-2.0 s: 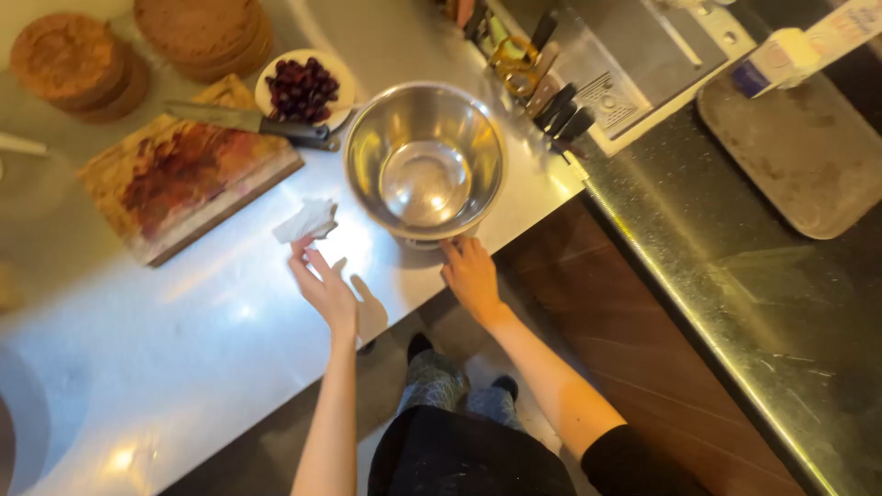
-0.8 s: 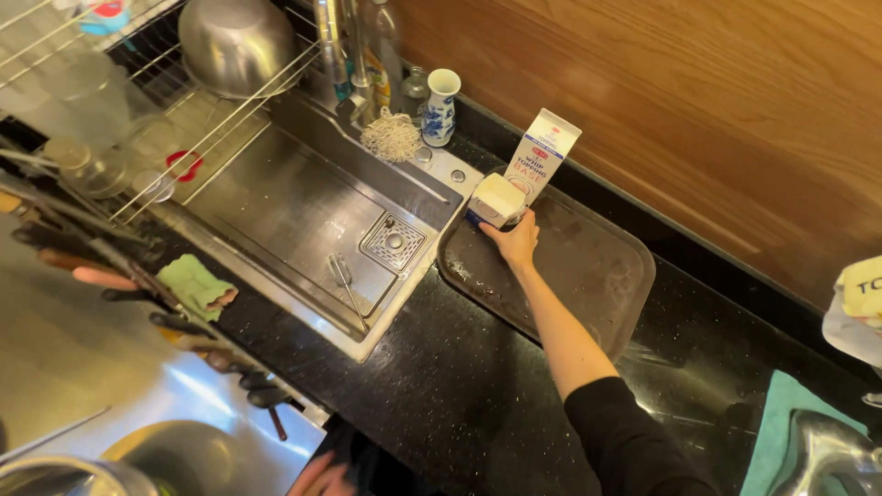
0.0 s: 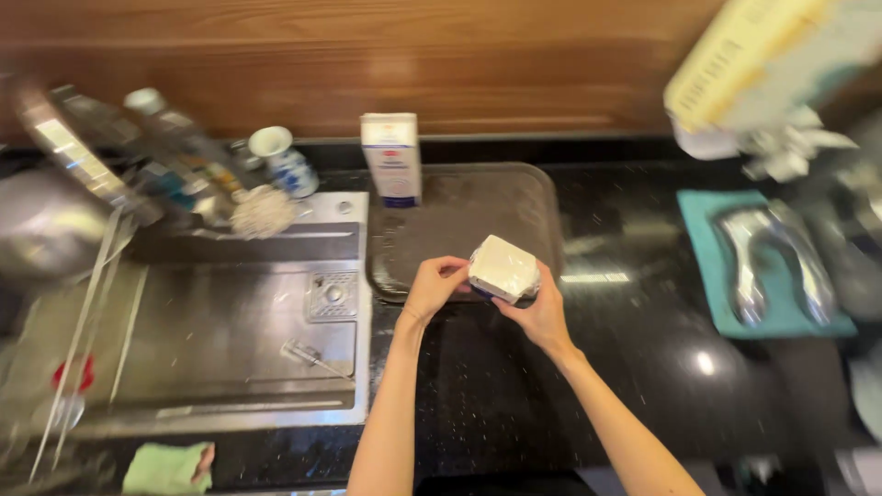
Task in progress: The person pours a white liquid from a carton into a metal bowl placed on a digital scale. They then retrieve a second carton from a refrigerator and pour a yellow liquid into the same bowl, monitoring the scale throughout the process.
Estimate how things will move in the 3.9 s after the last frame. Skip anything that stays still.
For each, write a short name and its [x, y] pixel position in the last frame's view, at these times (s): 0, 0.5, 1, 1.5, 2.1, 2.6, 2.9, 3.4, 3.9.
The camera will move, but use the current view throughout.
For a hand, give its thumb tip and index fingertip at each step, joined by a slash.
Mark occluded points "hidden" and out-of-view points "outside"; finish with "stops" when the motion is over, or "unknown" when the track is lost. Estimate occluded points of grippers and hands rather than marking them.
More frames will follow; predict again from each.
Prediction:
short cut-open carton: [503, 270] [881, 489] outside outside outside outside outside outside outside
clear plastic wrap: [502, 263] [844, 456] outside outside hidden hidden hidden hidden hidden
left hand: [475, 269]/[473, 263] [798, 395]/[794, 403] outside outside outside outside outside outside outside
right hand: [489, 302]/[525, 259] [744, 462]/[817, 461] outside outside outside outside outside outside outside

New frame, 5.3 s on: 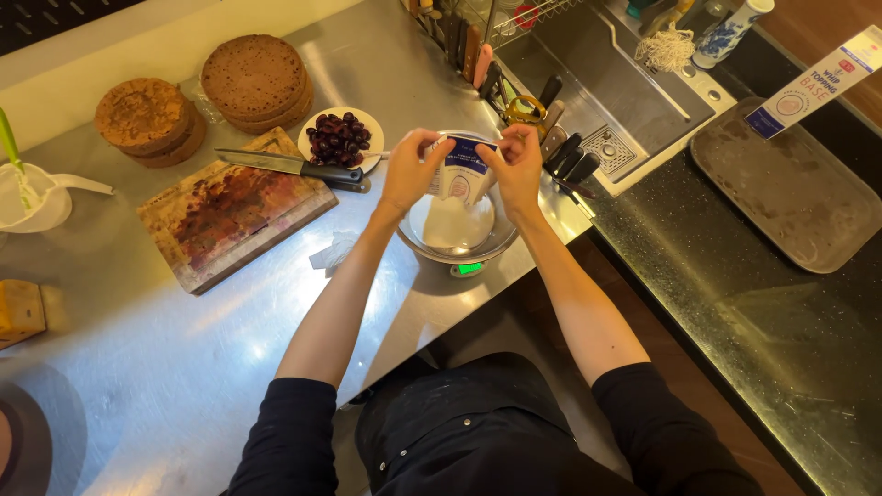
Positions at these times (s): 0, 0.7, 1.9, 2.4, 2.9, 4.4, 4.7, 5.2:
short cut-open carton: [462, 168] [469, 163] [471, 143] [473, 152] [470, 150] [454, 179] [458, 184] [501, 177]
small crumpled white tissue: [332, 254] [332, 254] [332, 254] [332, 254] [332, 254] [332, 254] [332, 254] [371, 251]
left hand: [455, 142]/[442, 141] [465, 135]/[446, 139] [471, 158]/[449, 138] [464, 163]/[450, 143] [445, 155]/[451, 143] [321, 258]/[303, 246] [329, 274]/[315, 258] [353, 259]/[351, 260]
right hand: [477, 144]/[506, 132] [471, 168]/[480, 164] [469, 171]/[481, 164] [457, 168]/[477, 163] [470, 167]/[482, 156] [465, 196]/[476, 182] [470, 202]/[484, 185] [501, 184]/[540, 169]

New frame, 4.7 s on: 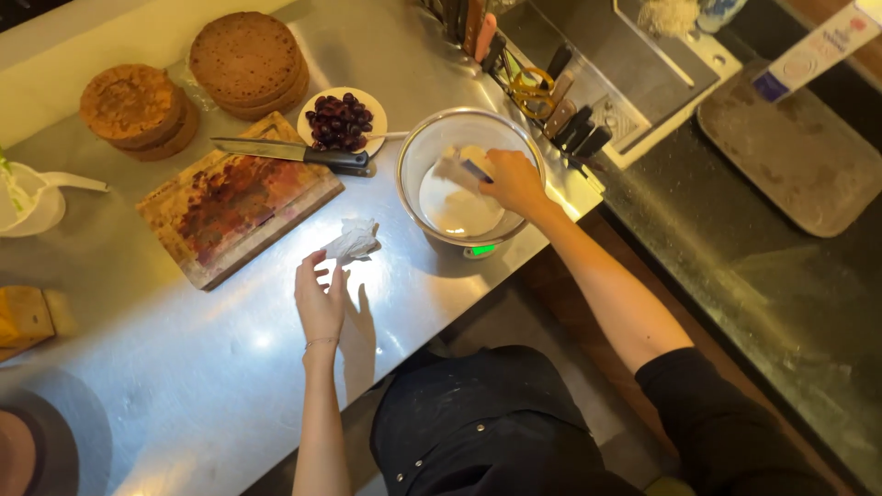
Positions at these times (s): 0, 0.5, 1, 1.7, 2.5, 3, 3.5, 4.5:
short cut-open carton: [463, 168] [509, 160] [598, 170] outside hidden hidden hidden hidden
small crumpled white tissue: [353, 241] [380, 236] [490, 222] outside outside outside hidden hidden
left hand: [339, 268]/[323, 253] [360, 251]/[357, 252] [459, 247]/[443, 226] outside [830, 470]/[821, 458] outside [877, 342]/[869, 334] outside
right hand: [477, 186]/[489, 169] [510, 168]/[549, 150] [606, 180]/[572, 188] outside outside outside outside outside

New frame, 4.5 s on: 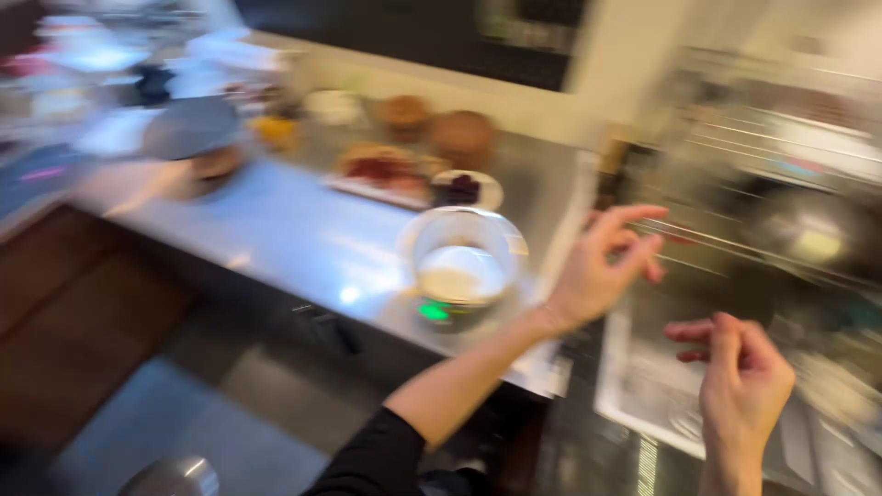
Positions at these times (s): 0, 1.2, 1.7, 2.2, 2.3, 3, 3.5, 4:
left hand: [659, 242]/[656, 198] outside outside outside outside outside outside outside
right hand: [744, 313]/[693, 335] [20, 195]/[20, 202] outside [2, 173]/outside [4, 173]/outside outside/[2, 171] outside/[1, 170] outside/[5, 163]

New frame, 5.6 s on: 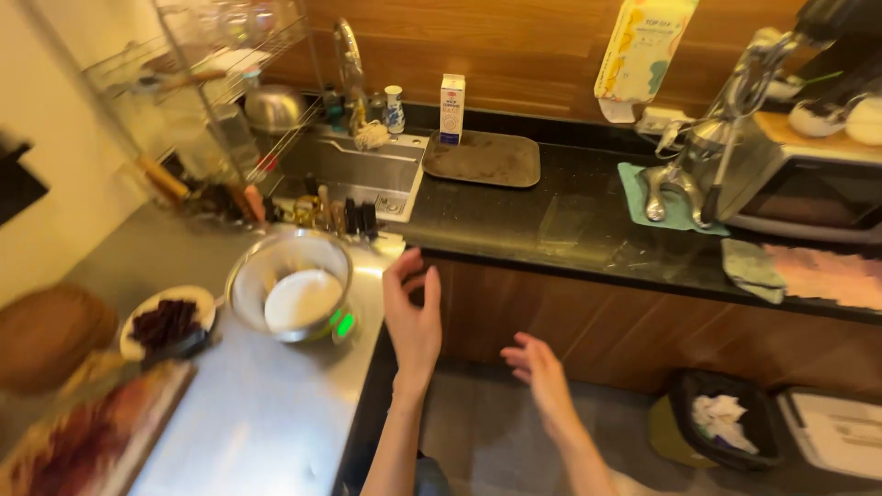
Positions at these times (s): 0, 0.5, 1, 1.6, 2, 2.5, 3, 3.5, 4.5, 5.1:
tall whip topping carton: [452, 109] [452, 109] [451, 98] [491, 132] [497, 135] [497, 135] [497, 135] [494, 133] [500, 122] [504, 129]
white paper towel sheets: hidden hidden hidden hidden [627, 140] [619, 165] [568, 152] [495, 102] [517, 116] [524, 129]
left hand: [432, 269]/[419, 250] [465, 95]/[453, 98] [464, 86]/[442, 78] [505, 119]/[484, 107] [525, 98]/[497, 84] [609, 111]/[602, 107] [581, 148]/[574, 142] [507, 138]/[482, 114] [501, 131]/[494, 106] [509, 136]/[495, 115]
right hand: [533, 342]/[517, 336] [530, 207]/[520, 210] [469, 194]/[466, 185] [542, 178]/[538, 180] [620, 136]/[617, 139] [629, 171]/[628, 179] [574, 148]/[571, 153] [497, 108]/[495, 111] [507, 131]/[508, 124] [518, 145]/[513, 138]

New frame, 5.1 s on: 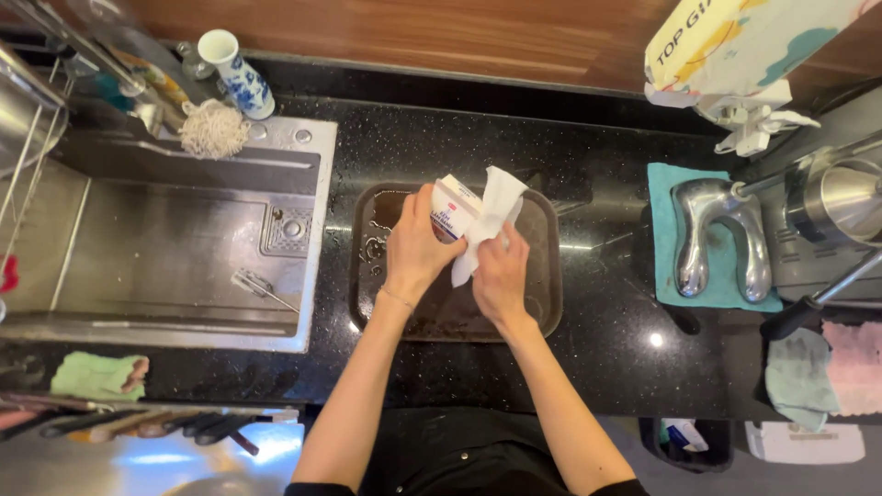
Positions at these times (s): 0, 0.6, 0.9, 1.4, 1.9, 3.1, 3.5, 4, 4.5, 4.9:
tall whip topping carton: [455, 211] [457, 214] [464, 216] [462, 209] [448, 217] [434, 220] [478, 249] [495, 248] [473, 253] [476, 257]
white paper towel sheets: [492, 218] [488, 175] [497, 264] [496, 219] [503, 205] [459, 237] [466, 297] [631, 323] [799, 461] [799, 461]
left hand: [463, 244]/[434, 188] [496, 242]/[449, 174] [489, 226]/[451, 181] [475, 222]/[436, 186] [473, 216]/[444, 188] [458, 240]/[423, 189] [496, 273]/[474, 208] [513, 268]/[502, 215] [449, 243]/[452, 220] [462, 269]/[466, 248]
right hand: [481, 256]/[472, 238] [489, 191]/[467, 191] [493, 213]/[463, 211] [477, 230]/[456, 228] [506, 214]/[513, 182] [464, 226]/[467, 215] [455, 242]/[449, 243] [645, 323]/[631, 316] [797, 445]/[810, 458] [532, 296]/[532, 252]

